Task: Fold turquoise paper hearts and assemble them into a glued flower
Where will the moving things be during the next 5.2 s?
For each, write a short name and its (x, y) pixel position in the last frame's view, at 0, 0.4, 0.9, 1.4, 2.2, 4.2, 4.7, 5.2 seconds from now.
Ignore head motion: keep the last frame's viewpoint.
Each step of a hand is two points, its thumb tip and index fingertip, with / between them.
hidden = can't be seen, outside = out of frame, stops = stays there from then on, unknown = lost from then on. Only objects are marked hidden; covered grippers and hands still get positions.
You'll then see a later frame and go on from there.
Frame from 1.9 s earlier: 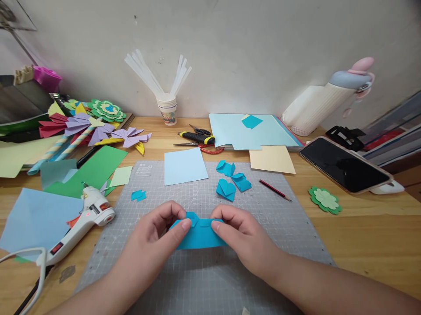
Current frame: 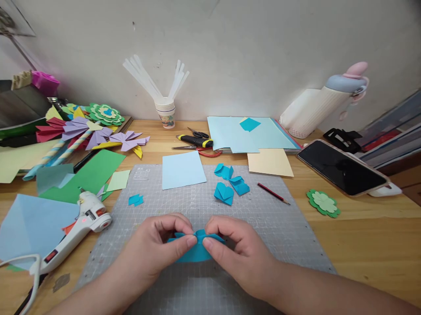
partly folded turquoise paper: (197, 249) (200, 254) (201, 254) (200, 250) (206, 255) (212, 237) (213, 235) (216, 227)
left hand: (198, 238)/(190, 246) (199, 245)/(193, 250) (198, 242)/(193, 246) (196, 235)/(191, 247) (202, 247)/(189, 261) unknown
right hand: (205, 241)/(215, 254) (205, 242)/(214, 256) (206, 237)/(217, 250) (204, 235)/(215, 251) (203, 240)/(214, 249) (205, 229)/(205, 232) (208, 225)/(210, 232) (209, 226)/(215, 234)

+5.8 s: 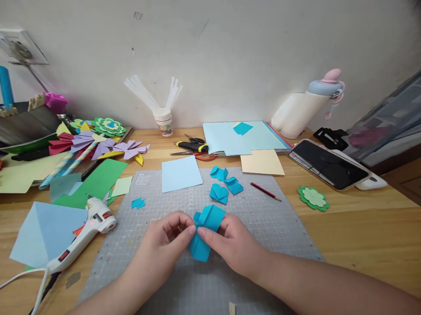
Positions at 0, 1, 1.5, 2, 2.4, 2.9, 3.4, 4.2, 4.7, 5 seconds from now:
partly folded turquoise paper: (205, 232) (215, 228) (215, 228) (212, 230) (212, 231) (212, 233) (211, 235) (206, 226) (209, 231) (208, 233)
left hand: (197, 226)/(193, 235) (202, 231)/(200, 231) (200, 227)/(202, 230) (202, 228)/(197, 231) (202, 227)/(199, 238) (201, 228)/(196, 239) (198, 233)/(192, 245) (199, 232)/(192, 244) (198, 235)/(193, 244) (196, 240)/(191, 248)
right hand: (198, 228)/(205, 241) (204, 220)/(217, 232) (203, 219)/(216, 233) (202, 225)/(215, 240) (203, 223)/(212, 239) (201, 225)/(213, 242) (200, 232)/(213, 248) (198, 234)/(209, 245) (201, 238)/(209, 247) (202, 242)/(211, 250)

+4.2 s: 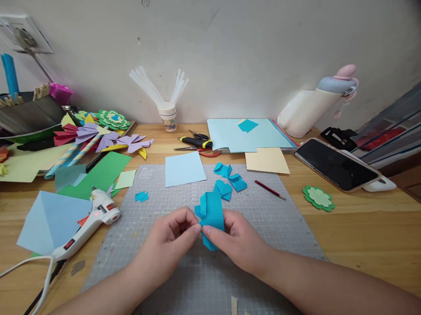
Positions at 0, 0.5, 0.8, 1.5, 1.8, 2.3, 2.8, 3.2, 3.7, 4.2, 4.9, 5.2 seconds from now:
left hand: (203, 226)/(196, 238) (203, 229)/(197, 238) (200, 234)/(195, 241) (203, 227)/(201, 232) (204, 223)/(203, 229) (210, 231)/(202, 233) (207, 226)/(203, 228) (210, 227)/(204, 230) (204, 224)/(203, 229) (207, 228)/(199, 234) (206, 224)/(199, 235) (207, 230)/(196, 238)
right hand: (203, 228)/(214, 239) (205, 232)/(214, 241) (206, 236)/(215, 244) (205, 229)/(216, 239) (207, 225)/(218, 237) (204, 234)/(218, 243) (206, 227)/(210, 236) (206, 230)/(210, 239) (207, 225)/(217, 235) (207, 230)/(212, 239) (206, 230)/(214, 240) (202, 234)/(215, 247)

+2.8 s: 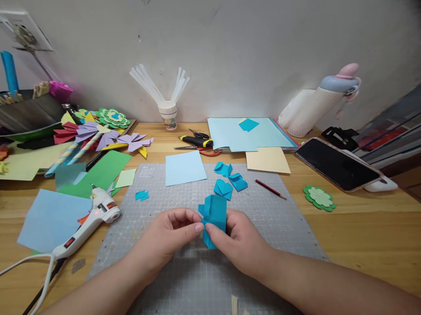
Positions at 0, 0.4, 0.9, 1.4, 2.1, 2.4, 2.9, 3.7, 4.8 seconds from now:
partly folded turquoise paper: (214, 221) (214, 223) (216, 221) (215, 223) (215, 222) (213, 228) (212, 227) (214, 240) (216, 232)
left hand: (207, 226)/(203, 227) (210, 226)/(204, 229) (204, 223)/(203, 228) (207, 227)/(200, 233) (206, 223)/(199, 234) (207, 230)/(196, 237) (207, 230)/(196, 243) (206, 227)/(198, 230) (204, 223)/(201, 229)
right hand: (206, 226)/(210, 235) (207, 229)/(210, 238) (207, 224)/(217, 235) (207, 229)/(212, 238) (206, 229)/(214, 239) (203, 233)/(215, 247) (202, 235)/(205, 244) (202, 233)/(215, 240) (206, 224)/(217, 238)

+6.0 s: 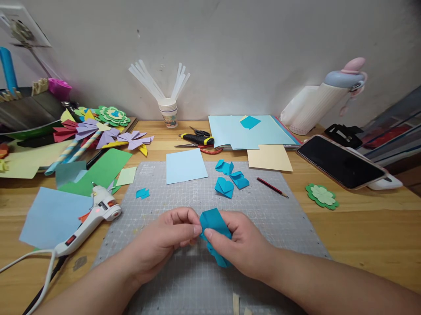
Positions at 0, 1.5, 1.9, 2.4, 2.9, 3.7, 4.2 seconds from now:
partly folded turquoise paper: (216, 236) (216, 240) (217, 244) (218, 240) (215, 245) (214, 239) (212, 237)
left hand: (203, 231)/(198, 235) (207, 231)/(197, 236) (207, 227)/(195, 241) (204, 226)/(198, 236) (198, 237)/(193, 246) (206, 218)/(201, 229) (203, 218)/(200, 226)
right hand: (207, 232)/(216, 247) (204, 233)/(218, 247) (202, 234)/(218, 244) (204, 230)/(217, 240) (206, 237)/(222, 246) (204, 225)/(214, 234) (206, 225)/(209, 238)

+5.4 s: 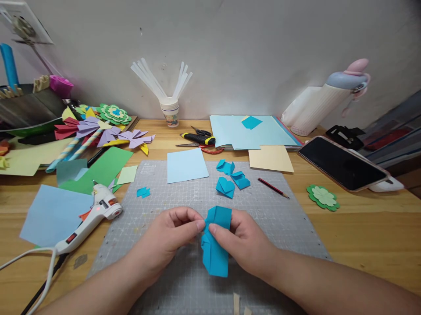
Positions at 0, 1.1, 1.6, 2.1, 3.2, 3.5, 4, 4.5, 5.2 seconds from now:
partly folded turquoise paper: (216, 241) (215, 249) (215, 243) (211, 236) (210, 222) (207, 224) (204, 233) (206, 226) (196, 217)
left hand: (209, 222)/(204, 230) (206, 230)/(193, 242) (206, 222)/(195, 238) (204, 215)/(194, 229) (198, 222)/(195, 225) (202, 216)/(196, 222) (205, 217)/(202, 219) (204, 221)/(209, 218) (186, 219)/(197, 224)
right hand: (208, 230)/(217, 241) (205, 234)/(219, 245) (206, 230)/(216, 239) (204, 230)/(213, 238) (211, 225)/(211, 215) (210, 218)/(213, 221) (206, 225)/(210, 225) (210, 222)/(212, 224) (218, 204)/(222, 246)

